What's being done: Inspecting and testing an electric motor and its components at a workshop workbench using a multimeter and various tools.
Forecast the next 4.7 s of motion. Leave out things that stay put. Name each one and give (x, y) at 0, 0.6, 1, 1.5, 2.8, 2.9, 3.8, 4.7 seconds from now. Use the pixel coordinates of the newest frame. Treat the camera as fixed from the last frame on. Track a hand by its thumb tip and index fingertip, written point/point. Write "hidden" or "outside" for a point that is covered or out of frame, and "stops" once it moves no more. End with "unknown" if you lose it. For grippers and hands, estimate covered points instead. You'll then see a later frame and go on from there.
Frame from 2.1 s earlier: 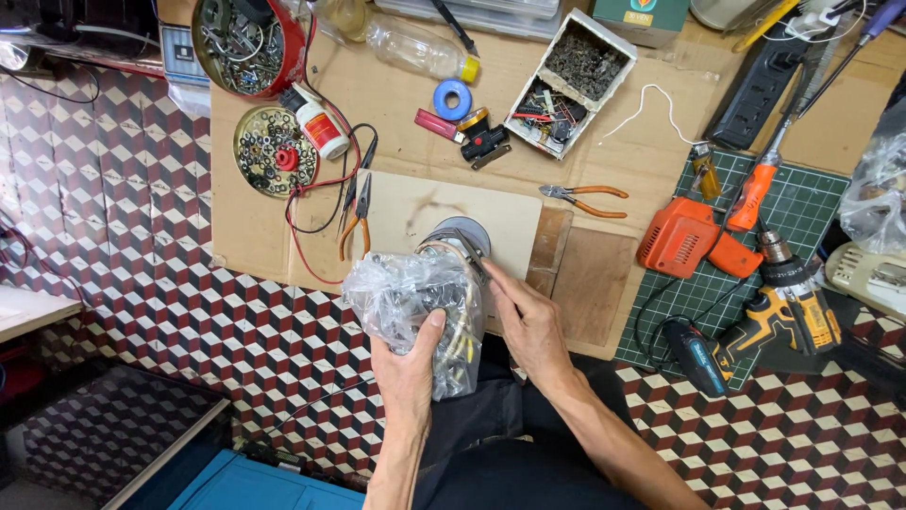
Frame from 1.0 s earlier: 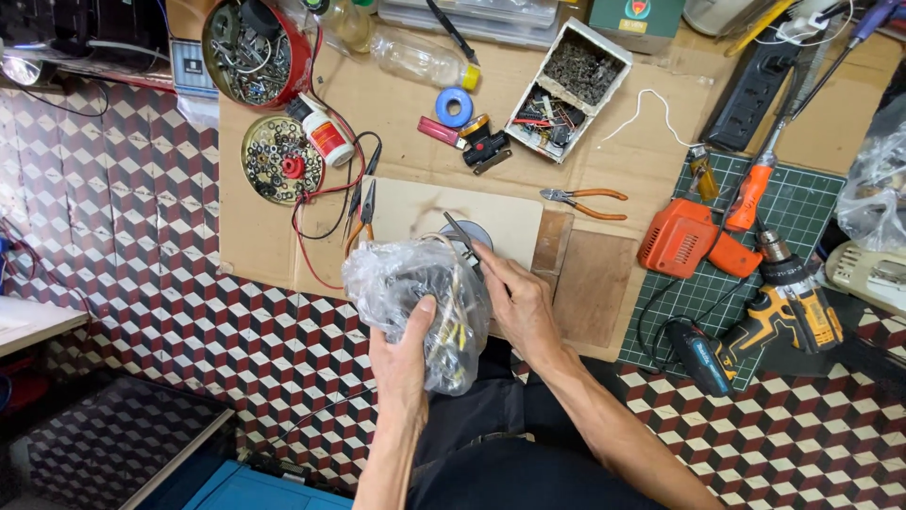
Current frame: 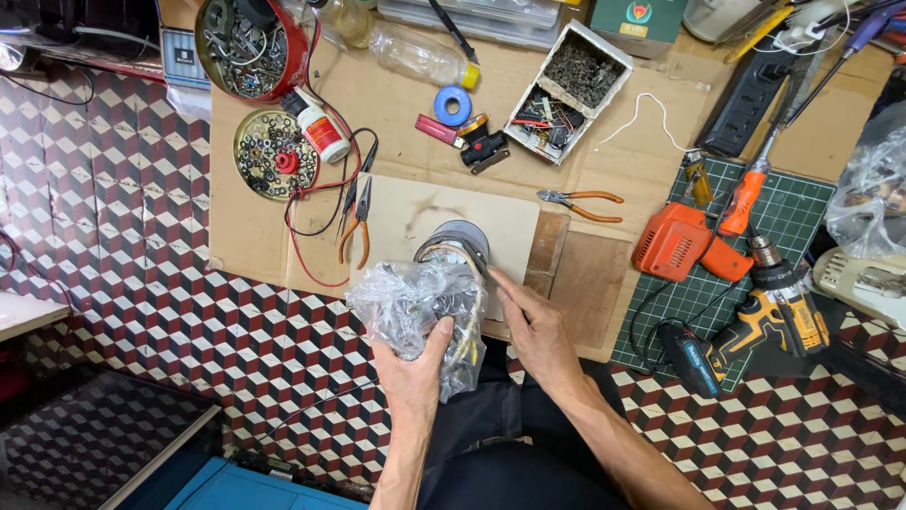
electric motor in clear plastic bag: (423, 313) (413, 315) (404, 379) (421, 425) (456, 451) (464, 445) (472, 440) (440, 400)
flat metal file: (480, 262) (486, 243) (498, 280) (560, 325) (544, 291) (550, 287) (549, 278) (481, 295)
left hand: (445, 322)/(402, 301) (426, 323)/(401, 301) (395, 399)/(397, 341) (418, 451)/(426, 363) (382, 446)/(442, 396) (386, 443)/(446, 394) (392, 445)/(460, 395) (388, 403)/(431, 379)
right hand: (503, 293)/(497, 266) (495, 271)/(493, 248) (514, 289)/(479, 293) (535, 386)/(534, 365) (553, 346)/(532, 364) (554, 338)/(533, 360) (557, 333)/(537, 332) (503, 321)/(493, 307)

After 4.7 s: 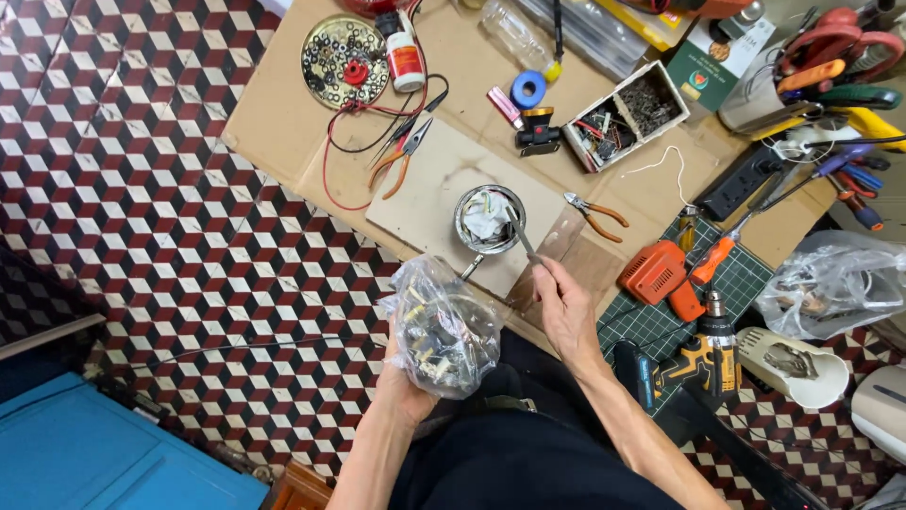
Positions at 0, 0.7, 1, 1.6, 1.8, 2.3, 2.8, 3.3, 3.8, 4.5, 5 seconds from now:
electric motor in clear plastic bag: (443, 329) (454, 313) (474, 319) (500, 315) (499, 315) (469, 301) (469, 241) (469, 243) (490, 250) (485, 253) (498, 242)
flat metal file: (525, 242) (493, 248) (521, 246) (524, 235) (538, 243) (585, 230) (554, 221) (548, 208) (547, 199) (558, 210) (557, 209)
left hand: (396, 312)/(439, 309) (406, 306)/(447, 303) (420, 309)/(461, 300) (457, 308)/(490, 301) (458, 305)/(488, 299) (424, 281)/(449, 276) (437, 210)/(461, 229) (444, 227)/(455, 238) (465, 221)/(476, 224) (472, 229)/(468, 236) (492, 223)/(476, 222)
right hand: (540, 269)/(528, 260) (515, 286)/(505, 259) (535, 278)/(535, 253) (547, 274)/(539, 243) (551, 278)/(546, 251) (595, 259)/(580, 248) (563, 246)/(555, 237) (552, 240)/(553, 214) (556, 230)/(558, 205) (565, 239)/(561, 225) (565, 236)/(555, 225)

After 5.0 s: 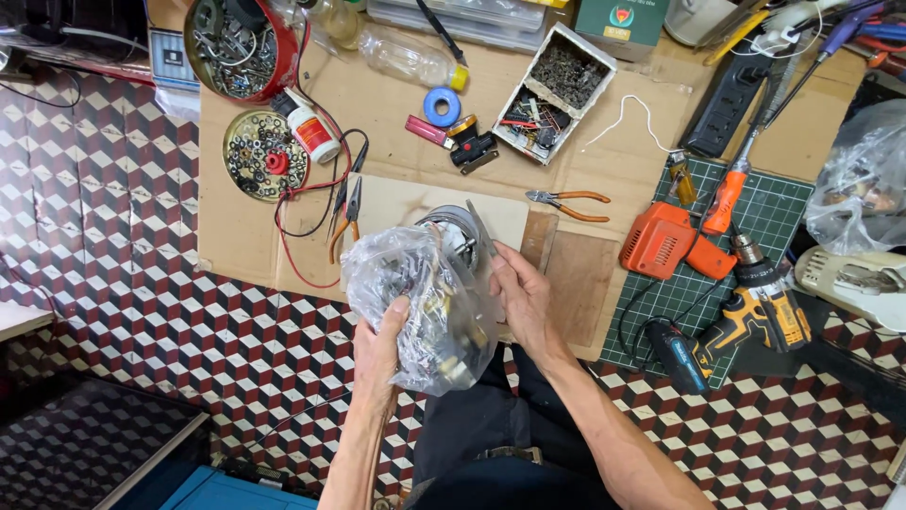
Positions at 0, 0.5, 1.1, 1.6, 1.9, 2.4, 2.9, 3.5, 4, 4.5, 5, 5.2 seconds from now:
electric motor in clear plastic bag: (423, 305) (418, 304) (417, 307) (418, 313) (419, 317) (424, 317) (422, 319) (405, 368) (222, 440) outside outside outside
flat metal file: (481, 231) (459, 218) (461, 216) (469, 218) (465, 217) (479, 222) (473, 219) (523, 179) (565, 189) stops
left hand: (400, 301)/(401, 285) (398, 299)/(398, 278) (399, 306)/(392, 279) (424, 315)/(409, 283) (433, 319)/(416, 290) (436, 322)/(418, 292) (438, 322)/(416, 291) (354, 375)/(394, 335) (167, 488)/(212, 399) outside/(0, 428) (4, 450)/(61, 378) (9, 428)/(62, 368)
right hand: (496, 261)/(489, 244) (477, 252)/(473, 224) (476, 252)/(470, 225) (480, 260)/(475, 237) (479, 257)/(469, 232) (489, 267)/(482, 241) (482, 265)/(475, 239) (517, 237)/(516, 206) (305, 482)/(292, 434) outside outside outside

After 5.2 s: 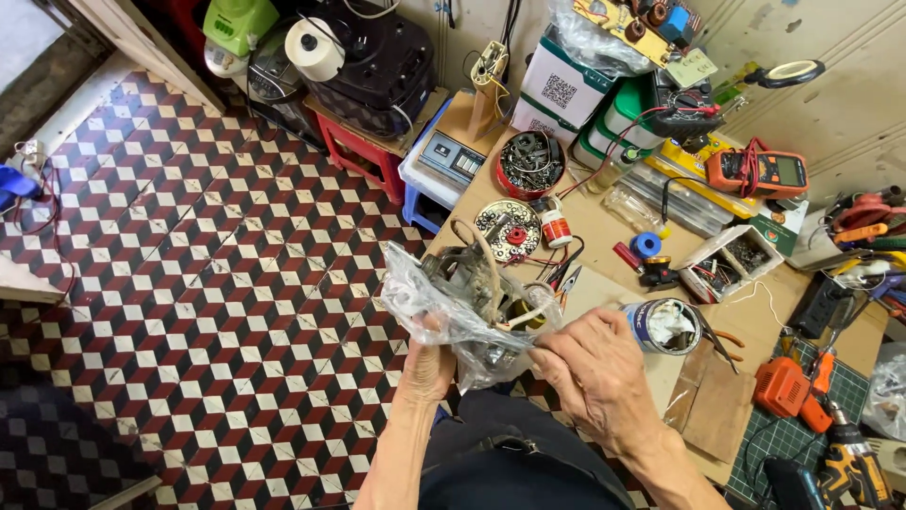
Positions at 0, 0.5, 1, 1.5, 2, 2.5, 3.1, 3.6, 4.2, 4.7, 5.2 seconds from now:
electric motor in clear plastic bag: (474, 305) (524, 302) (560, 302) (548, 241) (535, 208) (471, 190) (481, 189) (439, 179) (401, 203) (442, 206) (461, 230)
red plastic collar: (515, 235) (515, 235) (515, 235) (515, 235) (515, 235) (515, 235) (515, 235) (515, 235) (539, 233) (553, 228) (584, 203)
left hand: (434, 325)/(445, 304) (475, 307)/(490, 291) (493, 295)/(506, 289) (490, 234)/(508, 241) (463, 203)/(484, 211) (399, 157)/(430, 162) (449, 135)/(480, 161) (385, 138)/(409, 154) (379, 182)/(397, 186) (431, 173)/(449, 189) (447, 200)/(469, 225)
right hand: (537, 358)/(546, 348) (599, 266)/(599, 242) (641, 262)/(643, 241) (621, 210)/(638, 186) (591, 174)/(609, 151) (518, 167)/(522, 145) (587, 248)/(579, 245) (558, 250)/(563, 254) (533, 217)/(553, 219) (559, 214)/(564, 215) (588, 188)/(598, 186)

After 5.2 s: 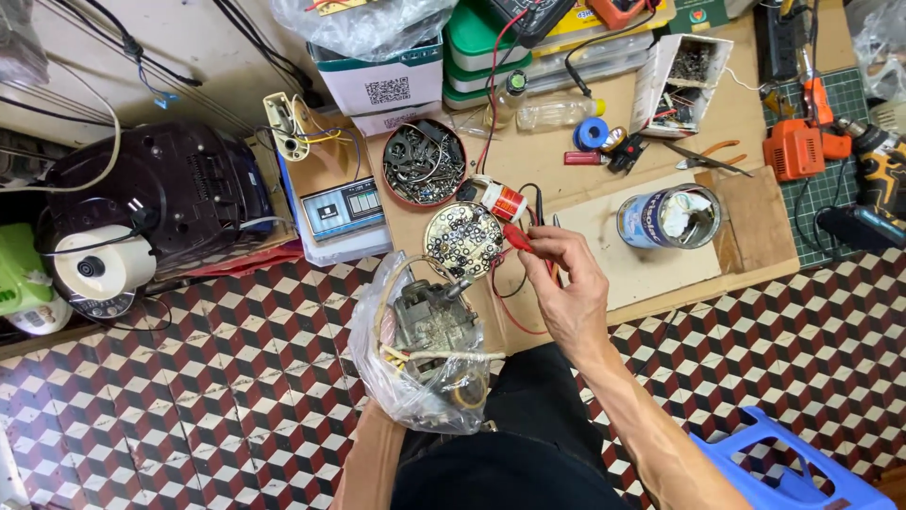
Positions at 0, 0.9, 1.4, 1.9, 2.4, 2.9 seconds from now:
electric motor in clear plastic bag: (425, 340) (468, 335) (486, 336) (488, 339) (492, 338) (490, 331)
red plastic collar: (517, 238) (561, 267) (586, 271) (590, 279) (558, 283) (559, 280)
left hand: (386, 330)/(425, 323) (426, 321)/(461, 318) (464, 315)/(475, 301) (477, 317)/(479, 305) (485, 315)/(481, 301) (486, 297)/(487, 293)
right hand: (525, 257)/(533, 245) (566, 294)/(577, 281) (594, 297)/(602, 286) (600, 300)/(605, 294) (563, 315)/(570, 306) (598, 305)/(606, 273)

